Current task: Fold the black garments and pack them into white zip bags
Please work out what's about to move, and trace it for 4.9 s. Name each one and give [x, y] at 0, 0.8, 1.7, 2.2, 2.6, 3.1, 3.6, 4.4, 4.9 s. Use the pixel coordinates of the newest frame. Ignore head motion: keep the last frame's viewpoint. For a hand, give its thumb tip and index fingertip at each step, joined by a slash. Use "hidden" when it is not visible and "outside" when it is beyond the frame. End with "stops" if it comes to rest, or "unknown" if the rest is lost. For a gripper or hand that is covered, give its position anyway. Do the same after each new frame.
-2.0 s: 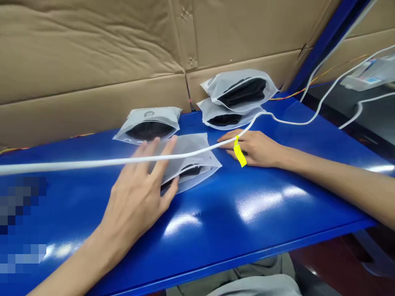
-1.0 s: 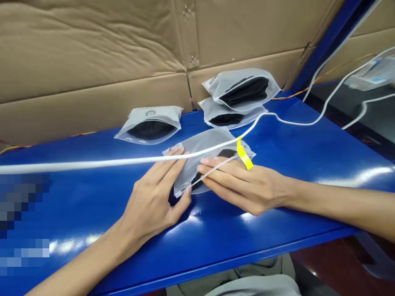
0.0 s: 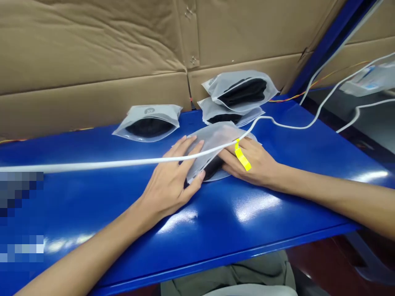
white zip bag: [213, 144] [203, 146] [180, 161] [151, 170] [128, 177] [77, 191] [83, 180] stops
black garment with orange logo: [215, 166] [215, 187] [233, 226] [222, 210] [220, 205] [219, 185] [217, 182] [230, 171] [223, 171]
left hand: [202, 173]/[206, 145] [198, 174]/[200, 149] [181, 165]/[165, 147] unknown
right hand: [225, 155]/[215, 155] [223, 180]/[210, 174] [236, 224]/[236, 246] [236, 208]/[217, 196] [232, 198]/[212, 180] [233, 194]/[213, 165] [232, 186]/[211, 163] [237, 143]/[239, 147] [230, 152]/[227, 129]

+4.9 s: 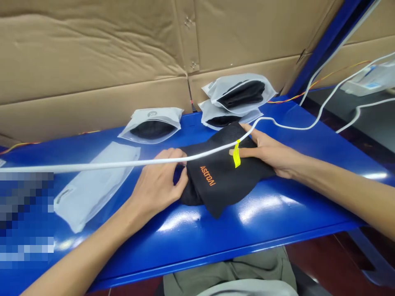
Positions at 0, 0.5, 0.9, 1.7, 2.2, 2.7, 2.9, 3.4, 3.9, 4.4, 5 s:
black garment with orange logo: [222, 171] [216, 173] [211, 168] [228, 163] [221, 160] [218, 157] [216, 158] [212, 160] [211, 160] [224, 204] [226, 196]
left hand: [183, 166]/[183, 168] [197, 176]/[197, 170] [193, 169]/[193, 167] [192, 192]/[214, 178] [188, 175]/[176, 175] [164, 162]/[162, 160] [162, 160]/[160, 160] [159, 151]/[158, 147] [154, 150]/[153, 153] [128, 282]/[137, 251] [187, 211]/[203, 172]
right hand: [228, 153]/[225, 131] [224, 171]/[224, 162] [223, 179]/[219, 177] [248, 151]/[237, 119] [243, 127]/[254, 124] [250, 137]/[251, 116] [250, 138]/[255, 130] [251, 137]/[251, 132] [262, 142]/[254, 138] [336, 202]/[297, 202] [245, 172]/[233, 151]

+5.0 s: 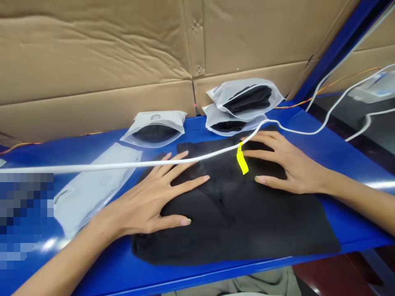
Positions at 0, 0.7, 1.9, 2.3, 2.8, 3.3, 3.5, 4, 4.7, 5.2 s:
white zip bag: [244, 95] [244, 95] [241, 93] [244, 84] [242, 95] [242, 94] [241, 96] [225, 156] [210, 170] [190, 171]
black garment with orange logo and mesh panel: [249, 99] [249, 99] [250, 94] [249, 89] [241, 101] [241, 104] [240, 108] [227, 171] [223, 186] [232, 260]
right hand: [252, 181]/[239, 158] [248, 162]/[233, 140] [231, 115]/[221, 112] [240, 110]/[227, 96] [234, 113]/[231, 91] [241, 109]/[234, 93] [249, 104]/[237, 94] [226, 177]/[216, 180] [228, 200]/[229, 203] [250, 232]/[223, 238]

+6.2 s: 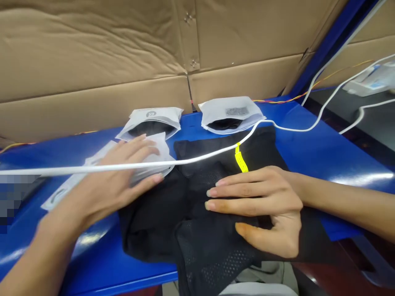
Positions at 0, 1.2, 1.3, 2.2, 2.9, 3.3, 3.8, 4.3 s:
white zip bag: [139, 162] hidden hidden [92, 184] stops
black garment with orange logo and mesh panel: [216, 234] [210, 187] [209, 186] [214, 179] [221, 172] [215, 176] [209, 179] [209, 187]
right hand: [233, 222]/[229, 233] [232, 195]/[205, 194] [228, 189]/[203, 190] [229, 189]/[207, 163] [228, 152]/[226, 148] [231, 147]/[227, 132] [232, 147]/[227, 152] [228, 161]/[222, 134]

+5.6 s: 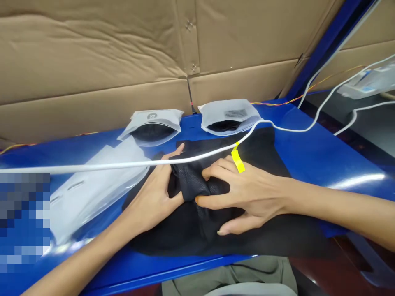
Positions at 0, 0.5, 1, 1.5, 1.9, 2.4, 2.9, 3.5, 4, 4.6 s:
black garment with orange logo and mesh panel: [204, 187] [200, 180] [211, 169] [226, 165] [224, 162] [224, 162] [223, 163] [216, 167] [220, 216] [227, 213]
left hand: [195, 184]/[185, 146] [187, 178]/[183, 143] [169, 171]/[173, 150] [162, 170]/[175, 154] [172, 164]/[173, 156] [169, 159]/[170, 148] [162, 156]/[164, 146] [143, 165]/[150, 150] [152, 206]/[172, 206] [165, 161]/[166, 151]
right hand: [216, 236]/[193, 207] [218, 208]/[216, 185] [233, 157]/[248, 146] [251, 142]/[254, 135] [248, 137]/[246, 129] [255, 124]/[256, 121] [253, 145]/[249, 130] [285, 153]/[280, 148] [347, 231]/[277, 223] [245, 149]/[238, 132]

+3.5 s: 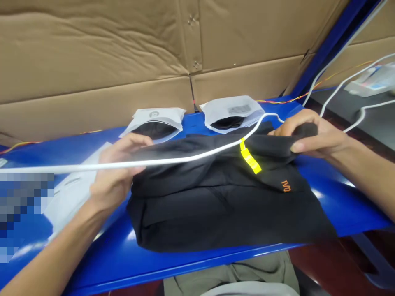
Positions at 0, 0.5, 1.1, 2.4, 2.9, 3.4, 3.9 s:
black garment with orange logo and mesh panel: [219, 164] [223, 214] [230, 211] [235, 204] stops
left hand: [145, 162]/[152, 148] [155, 203]/[174, 203] [167, 159]/[168, 150] [194, 209]/[206, 171] stops
right hand: [290, 151]/[285, 146] [357, 233]/[280, 223] [248, 148]/[241, 130] [234, 182]/[223, 154] [240, 151]/[231, 135] [239, 124]/[224, 118] [233, 123]/[228, 106]

